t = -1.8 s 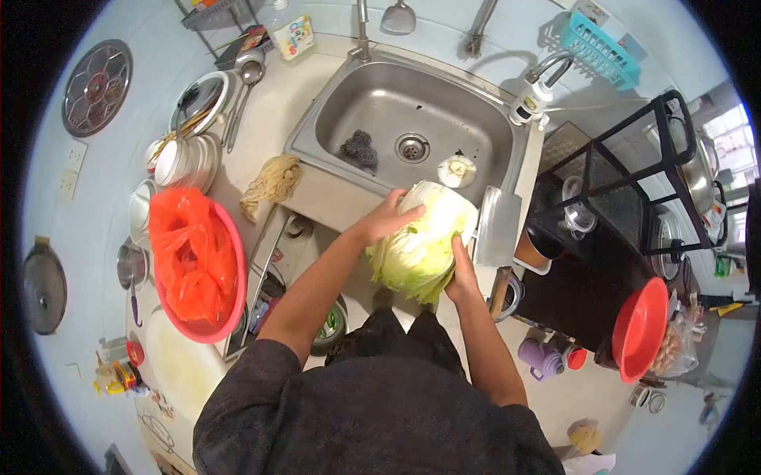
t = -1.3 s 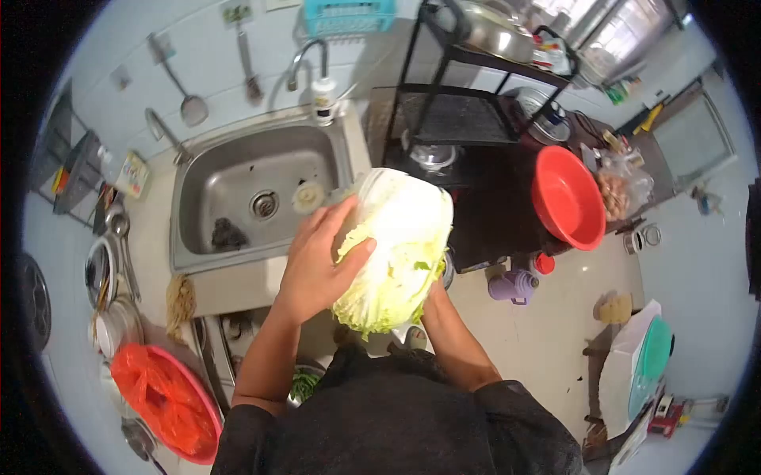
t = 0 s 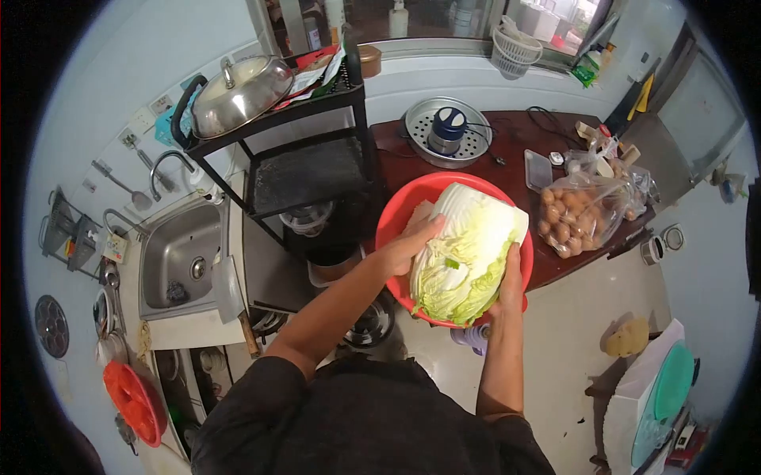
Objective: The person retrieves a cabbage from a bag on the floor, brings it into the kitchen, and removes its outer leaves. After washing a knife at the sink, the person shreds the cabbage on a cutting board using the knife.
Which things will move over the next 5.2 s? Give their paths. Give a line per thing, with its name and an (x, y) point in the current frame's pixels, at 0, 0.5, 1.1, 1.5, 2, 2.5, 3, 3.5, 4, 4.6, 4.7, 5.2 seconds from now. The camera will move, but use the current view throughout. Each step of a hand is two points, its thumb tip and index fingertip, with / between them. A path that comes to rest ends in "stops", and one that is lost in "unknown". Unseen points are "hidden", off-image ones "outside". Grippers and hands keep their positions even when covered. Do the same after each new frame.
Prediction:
napa cabbage head: (467, 253) (441, 238) (405, 230) (430, 224) (421, 235) (405, 225) (382, 225) (388, 217) (450, 212) (499, 227) (499, 232) (488, 239)
outer cabbage leaf: hidden (482, 207) (475, 262) (463, 294) hidden hidden hidden hidden hidden hidden hidden hidden
outer cabbage leaf: hidden hidden hidden hidden (475, 209) (451, 290) stops
outer cabbage leaf: hidden hidden hidden hidden hidden hidden (446, 233) (453, 229) (409, 257) stops
left hand: (440, 216)/(455, 219) (391, 199)/(436, 203) (352, 200)/(396, 196) (384, 193)/(414, 190) (378, 206)/(416, 209) (361, 204)/(400, 202) (353, 214)/(391, 209) (356, 201)/(388, 193) (414, 170)/(442, 189) (403, 195)/(414, 198) (411, 203)/(420, 200) (339, 191)/(402, 203)
right hand: (513, 244)/(497, 230) (468, 219)/(482, 200) (506, 231)/(526, 214) (451, 224)/(472, 191) (470, 220)/(463, 206) (465, 226)/(477, 203) (456, 242)/(458, 214) (482, 220)/(479, 205) (487, 204)/(466, 190) (507, 235)/(474, 213) stops

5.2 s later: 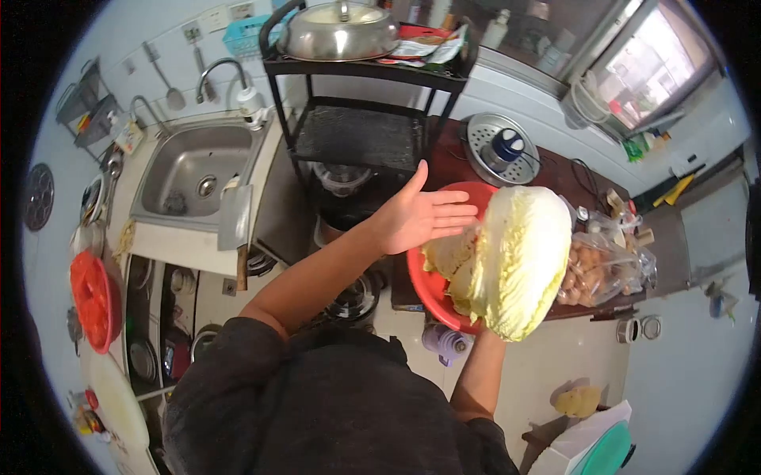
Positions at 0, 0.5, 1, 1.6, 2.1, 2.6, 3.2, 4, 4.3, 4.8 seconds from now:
napa cabbage head: (524, 261) (482, 244) (352, 284) (232, 363) (128, 415) (114, 423) (108, 414) (100, 398) stops
left hand: (422, 165)/(467, 200) (430, 210)/(424, 191) (273, 255)/(307, 256) (175, 366)/(197, 350) (124, 439)/(126, 419) (116, 446)/(115, 430) (102, 423)/(107, 420) (111, 407)/(91, 392) stops
right hand: (544, 267)/(521, 234) (521, 251)/(496, 225) (408, 262)/(385, 259) (250, 321)/(243, 323) (114, 380)/(121, 395) (96, 389)/(107, 410) (97, 390)/(103, 401) (106, 373)/(102, 365) (171, 285)/(170, 274) (259, 255)/(270, 251)

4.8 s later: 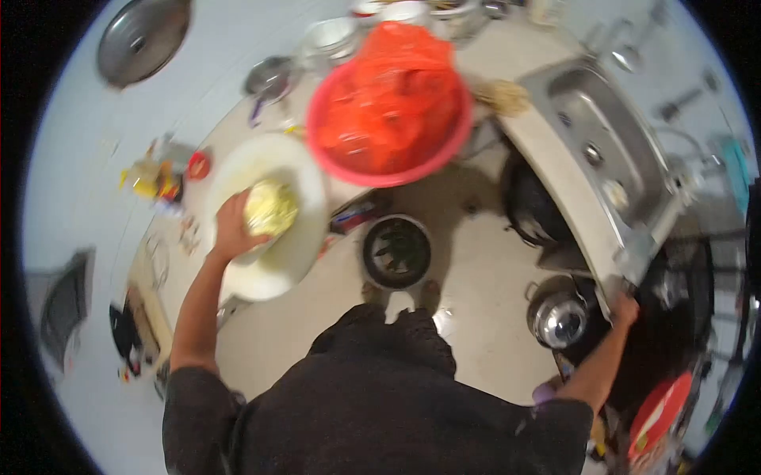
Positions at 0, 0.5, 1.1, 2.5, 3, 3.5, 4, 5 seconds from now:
napa cabbage head: (262, 214) (253, 216) (247, 216) (249, 212) (242, 216) (239, 210) (238, 206) (221, 210)
cleaver with wooden handle: (634, 255) (562, 190) (258, 194) (284, 206) (264, 204) (261, 169) (265, 174) (298, 177)
left hand: (267, 237)/(250, 190) (266, 233)/(243, 188) (269, 231)/(241, 191) (269, 228)/(241, 190) (253, 209)/(238, 179) (245, 200)/(241, 175) (236, 194)/(241, 177) (250, 206)/(236, 180)
right hand: (619, 293)/(620, 296) (516, 265)/(528, 252) (292, 243)/(296, 226) (303, 246)/(309, 235) (295, 249)/(301, 242) (283, 205)/(288, 198) (284, 219)/(294, 210) (311, 211)/(321, 201)

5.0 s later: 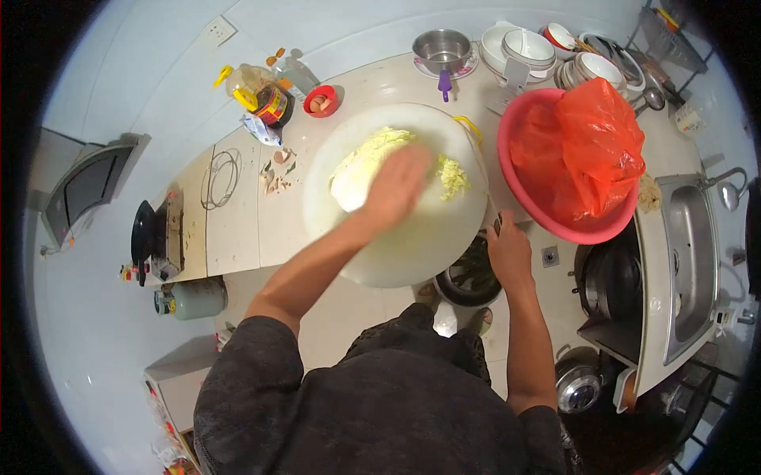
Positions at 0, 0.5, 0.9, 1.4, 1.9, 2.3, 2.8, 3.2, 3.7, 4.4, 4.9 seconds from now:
cleaver with wooden handle: (485, 184) (492, 252) (490, 241) (467, 202) (456, 221) (291, 179) (347, 164) (561, 237) (677, 337) (711, 302) (717, 247)
cabbage trimmings: (451, 177) (454, 170) (459, 173) (463, 168) (457, 187) (357, 178) (288, 175) (279, 182) stops
left hand: (424, 190)/(427, 154) (462, 178)/(438, 153) (460, 163)/(447, 147) (462, 166)/(457, 151) (448, 187)/(436, 165) (274, 151)/(270, 150) (269, 164)/(262, 158) (303, 115)/(313, 102) (657, 201)/(677, 226) (705, 206)/(700, 210) (707, 182)/(703, 182)
right hand: (493, 229)/(504, 222) (490, 302)/(489, 309) (479, 277)/(476, 283) (455, 235)/(454, 246) (439, 271)/(440, 277) (309, 228)/(317, 235) (364, 215)/(367, 228) (541, 302)/(532, 310) (661, 364)/(652, 363) (707, 316)/(702, 315) (715, 253)/(713, 251)

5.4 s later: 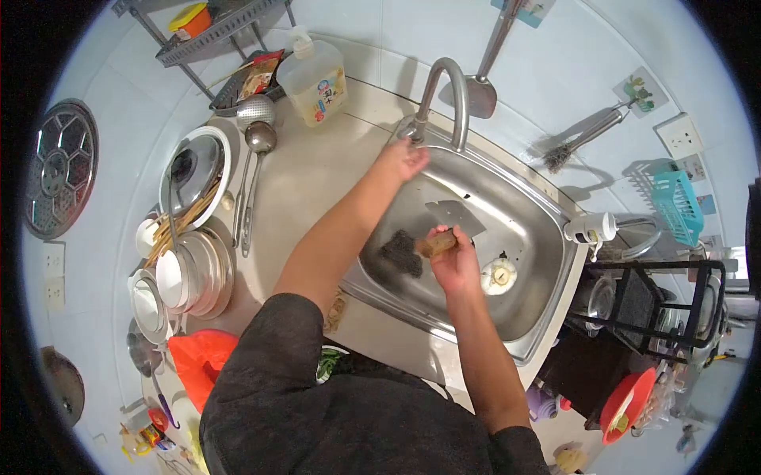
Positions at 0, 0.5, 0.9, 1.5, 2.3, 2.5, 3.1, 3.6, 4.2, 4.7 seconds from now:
cleaver with wooden handle: (453, 220) (440, 207) (435, 223) (443, 239) (555, 294) (535, 294) (491, 361) outside (215, 440) (217, 439)
left hand: (408, 137)/(418, 144) (457, 172)/(459, 180) (403, 129)/(392, 128) (413, 138)/(402, 130) (517, 270)/(520, 209) (472, 261)/(463, 238) (388, 383)/(383, 365) outside outside/(199, 464) outside/(210, 467)
right hand: (456, 228)/(450, 229) (444, 213)/(440, 214) (454, 256)/(455, 246) (484, 275)/(477, 260) (550, 349)/(555, 333) (536, 332)/(540, 333) (497, 381)/(500, 379) outside (248, 460)/(233, 452) outside/(222, 462)

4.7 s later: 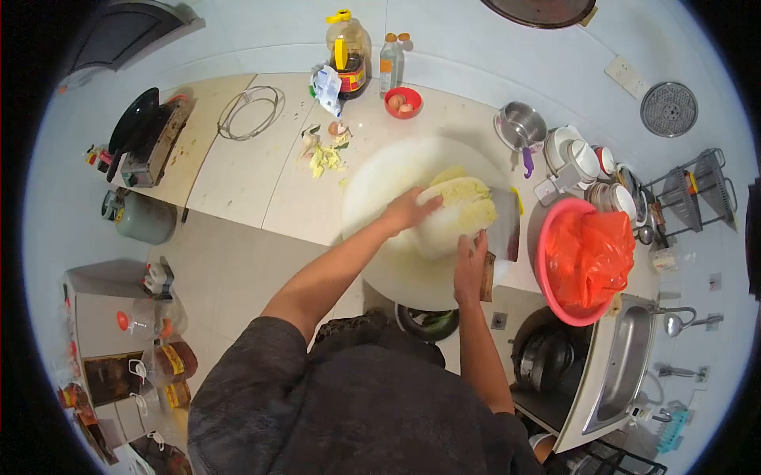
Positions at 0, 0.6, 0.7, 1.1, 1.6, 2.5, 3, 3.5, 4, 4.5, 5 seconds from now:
napa cabbage head: (455, 215) (445, 208) (445, 208) (445, 212) (444, 209) (460, 225) (458, 219) (448, 217) (449, 216) (448, 217) (449, 170)
pale yellow cabbage leaf: hidden hidden hidden (406, 146) (417, 163) (416, 184) (416, 176) stops
pale yellow cabbage leaf: hidden hidden hidden hidden hidden hidden (477, 226) (489, 230) (510, 223) (508, 218) (537, 222)
left hand: (441, 200)/(428, 197) (414, 193)/(405, 195) (411, 191)/(403, 190) (405, 194)/(410, 181) (422, 166)/(423, 162) (426, 200)/(421, 171) (457, 231)/(442, 188) (446, 226)/(446, 188) (436, 251)/(451, 199) (447, 207)/(452, 182) (436, 165)/(451, 143)
right hand: (459, 242)/(484, 232) (423, 223)/(463, 200) (421, 219)/(458, 199) (441, 223)/(471, 221) (435, 223)/(475, 220) (464, 250)/(481, 242) (460, 247)/(482, 242) (503, 259)/(510, 251) (538, 236)/(537, 231) (531, 236)/(537, 228) (551, 247)/(558, 238)

